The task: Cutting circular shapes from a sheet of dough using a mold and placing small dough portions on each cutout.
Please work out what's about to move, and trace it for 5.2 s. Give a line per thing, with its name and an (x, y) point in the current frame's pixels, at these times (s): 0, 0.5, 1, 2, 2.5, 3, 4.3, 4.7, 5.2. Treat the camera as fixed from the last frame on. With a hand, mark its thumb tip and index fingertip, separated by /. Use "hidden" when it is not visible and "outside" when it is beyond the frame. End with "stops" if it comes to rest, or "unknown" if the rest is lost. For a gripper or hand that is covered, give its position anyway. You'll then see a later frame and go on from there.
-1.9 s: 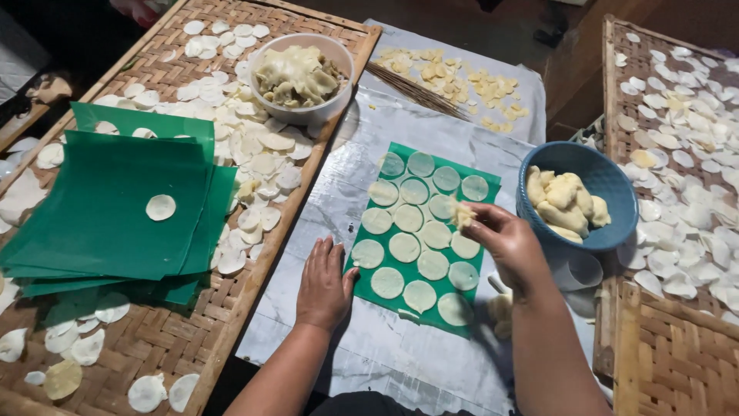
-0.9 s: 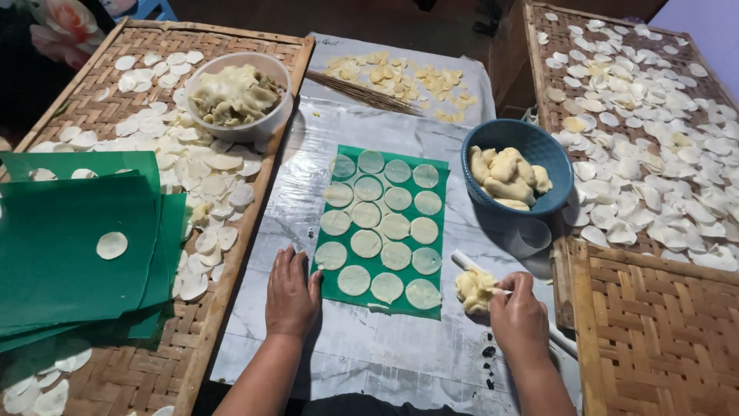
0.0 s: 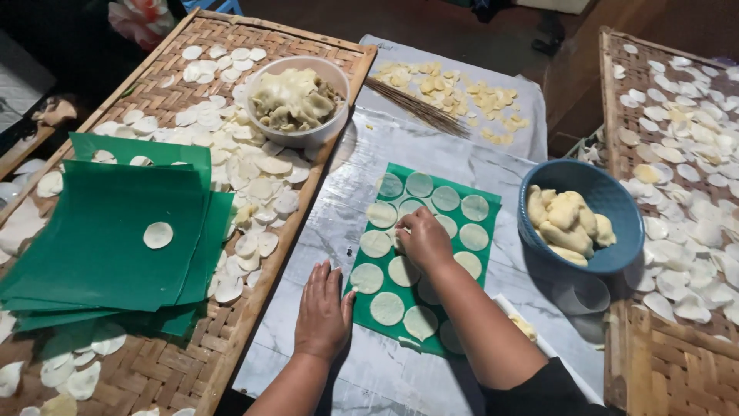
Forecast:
thin strip of dough trimmings: (400, 231) (398, 215) (410, 174) (426, 195) (425, 178) (397, 181) (494, 259) (548, 342) hidden
right hand: (400, 232)/(401, 231) (406, 213)/(408, 213) (421, 177)/(425, 167) (436, 201)/(438, 202) (433, 185)/(437, 183) (407, 188)/(413, 191) (491, 252)/(490, 245) (528, 333)/(526, 320) (547, 354)/(548, 346)

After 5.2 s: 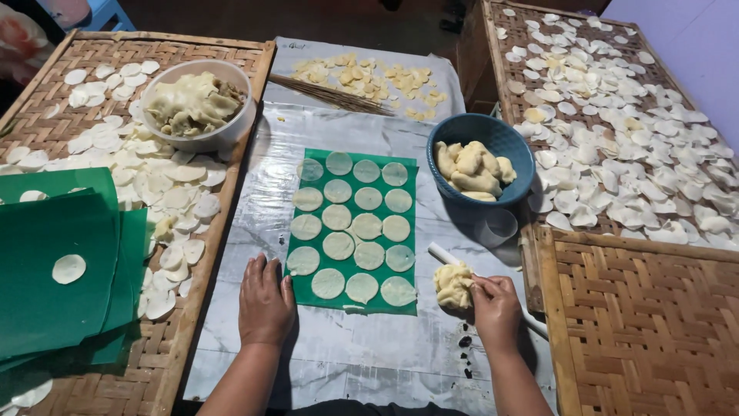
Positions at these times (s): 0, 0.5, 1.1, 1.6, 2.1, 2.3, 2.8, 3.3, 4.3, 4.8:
small dough scrap: (352, 236) (352, 236) (352, 236) (361, 235) (353, 231) (363, 228) (468, 272) hidden hidden hidden
right hand: (472, 287)/(472, 281) (486, 300)/(478, 285) (461, 297)/(468, 299) (365, 237)/(364, 232) (353, 232)/(356, 230) (364, 234)/(363, 228) (476, 282)/(472, 273) (491, 294)/(495, 293) (455, 289)/(474, 273) (477, 326)/(481, 328)

